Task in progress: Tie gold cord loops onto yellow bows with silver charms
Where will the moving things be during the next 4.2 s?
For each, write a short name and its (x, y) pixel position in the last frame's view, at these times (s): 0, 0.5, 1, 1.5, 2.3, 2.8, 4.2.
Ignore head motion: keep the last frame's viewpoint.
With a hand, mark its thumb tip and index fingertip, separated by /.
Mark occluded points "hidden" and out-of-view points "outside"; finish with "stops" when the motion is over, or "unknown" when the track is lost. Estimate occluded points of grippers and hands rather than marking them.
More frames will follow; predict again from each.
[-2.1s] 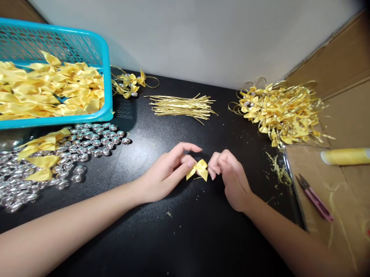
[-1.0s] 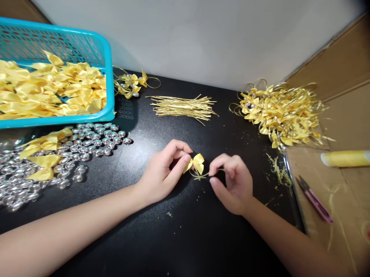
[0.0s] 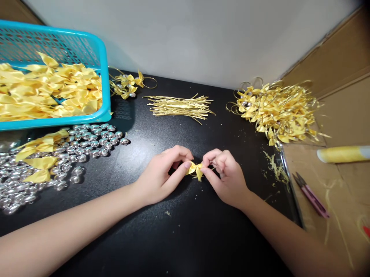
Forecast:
yellow bow with silver charm: (196, 169) (198, 169) (196, 169) (197, 168) (195, 159) (196, 161) (197, 163)
needle with yellow thread: (212, 168) (213, 168) (213, 168) (214, 167) (199, 167) stops
left hand: (188, 164)/(190, 165) (190, 166)/(189, 171) (191, 163)/(188, 169) (192, 163)/(189, 165) (192, 161)/(191, 162) (193, 164)/(190, 166) (190, 167)/(188, 173)
right hand: (204, 168)/(221, 172) (205, 167)/(222, 173) (204, 167)/(222, 172) (204, 167)/(223, 171) (208, 165)/(202, 172) (204, 170)/(211, 173) (202, 170)/(207, 177)

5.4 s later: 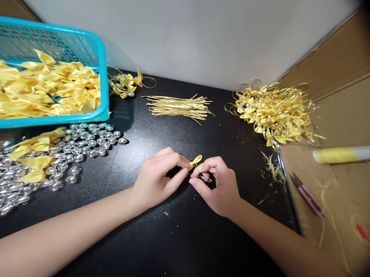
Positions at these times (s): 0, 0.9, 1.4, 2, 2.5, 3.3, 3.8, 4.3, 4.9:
yellow bow with silver charm: (195, 161) (199, 167) (200, 170) (200, 170) (205, 183) (205, 174) (203, 177) (203, 181) (198, 177)
needle with yellow thread: (197, 169) (196, 175) hidden hidden (209, 170) outside outside (334, 99) (303, 124)
left hand: (187, 167)/(188, 172) (189, 175)/(193, 181) (191, 176)/(195, 179) (193, 176)/(195, 181) (196, 188)/(197, 200) (197, 176)/(202, 177) (201, 174)/(198, 178) (203, 180)/(207, 179) (202, 190)/(202, 170)
right hand: (194, 177)/(203, 175) (199, 174)/(207, 191) (199, 167)/(197, 172) (197, 169)/(197, 166) (209, 163)/(207, 168) outside (359, 94)/(357, 106) (317, 99)/(319, 108) (302, 125)/(297, 128)

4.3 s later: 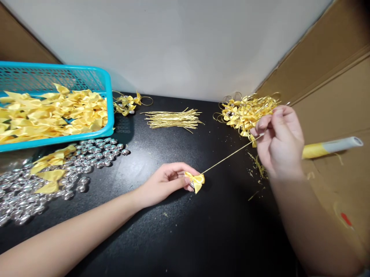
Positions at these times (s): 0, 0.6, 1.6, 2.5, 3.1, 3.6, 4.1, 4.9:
yellow bow with silver charm: (195, 181) (192, 178) (190, 181) (187, 179) (180, 169) (185, 181) (187, 184) (188, 182)
needle with yellow thread: (284, 108) (257, 128) (205, 177) (301, 117) (255, 121) (246, 126) (249, 124) (244, 127)
left hand: (195, 180)/(199, 179) (195, 189)/(195, 172) (194, 189)/(185, 182) (192, 183)/(190, 182) (179, 167)/(177, 166) (186, 178)/(189, 178) (188, 186)/(193, 181) (187, 172)/(191, 176)
right hand: (273, 108)/(277, 114) (254, 129)/(256, 131) (200, 179)/(205, 183) (296, 110)/(306, 117) (252, 116)/(258, 122) (244, 120)/(254, 129) (246, 119)/(256, 128) (244, 124)/(252, 128)

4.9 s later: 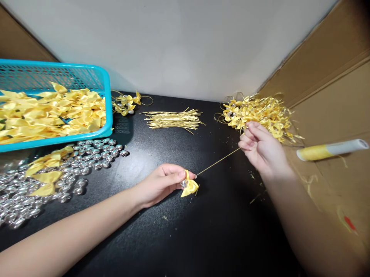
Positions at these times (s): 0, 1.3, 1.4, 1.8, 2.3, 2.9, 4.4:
yellow bow with silver charm: (188, 185) (190, 180) (192, 180) (194, 181) (189, 186) (193, 195) hidden
needle with yellow thread: (246, 128) (250, 126) (254, 124) (256, 124) (250, 126) (242, 130) (189, 136)
left hand: (188, 175)/(191, 179) (195, 190)/(192, 178) (195, 192)/(194, 176) (195, 187)/(195, 178) (193, 189)/(196, 184) (192, 195)/(195, 193) (189, 218)/(192, 218)
right hand: (246, 125)/(255, 129) (248, 120)/(259, 128) (251, 119)/(263, 128) (254, 118)/(267, 129) (247, 121)/(258, 130) (240, 124)/(252, 133) (184, 126)/(187, 124)

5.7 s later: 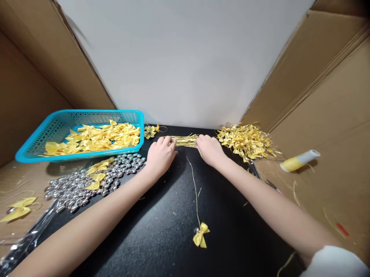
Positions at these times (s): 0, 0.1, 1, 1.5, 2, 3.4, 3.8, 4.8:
gold cord piece: hidden hidden (187, 168) (190, 162) (189, 167) (192, 165) (191, 167) (192, 174)
left hand: (175, 151)/(176, 143) (177, 152)/(176, 151) (187, 161)/(178, 172) (189, 161)/(186, 166) (191, 164)/(187, 168) (188, 165)/(188, 173) (189, 167)/(188, 174) (192, 171)/(191, 175)
right hand: (198, 145)/(197, 145) (201, 147)/(200, 147) (198, 178)/(198, 183) (189, 166)/(194, 170) (187, 167)/(192, 171) (193, 164)/(195, 166) (192, 165)/(194, 166) (192, 168)/(195, 170)

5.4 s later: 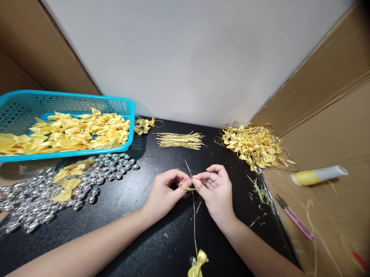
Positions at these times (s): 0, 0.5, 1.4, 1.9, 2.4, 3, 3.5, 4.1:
yellow bow with silver charm: (198, 265) (198, 265) (198, 265) (198, 265) (198, 265) (201, 266) (201, 202) (201, 198)
gold cord piece: (190, 186) (188, 185) (190, 184) (189, 183) (207, 174) (220, 172) (209, 203) (207, 209)
left hand: (191, 183)/(189, 187) (191, 179)/(190, 184) (188, 179)/(187, 187) (186, 182)/(186, 188) (187, 200)/(186, 206) (194, 259)/(191, 255) (201, 205)/(199, 199) (202, 201)/(194, 197)
right hand: (193, 180)/(207, 174) (191, 181)/(201, 174) (196, 178)/(197, 188) (196, 180)/(193, 186) (210, 173)/(209, 178) (220, 168)/(222, 174) (210, 198)/(210, 202) (207, 200)/(206, 206)

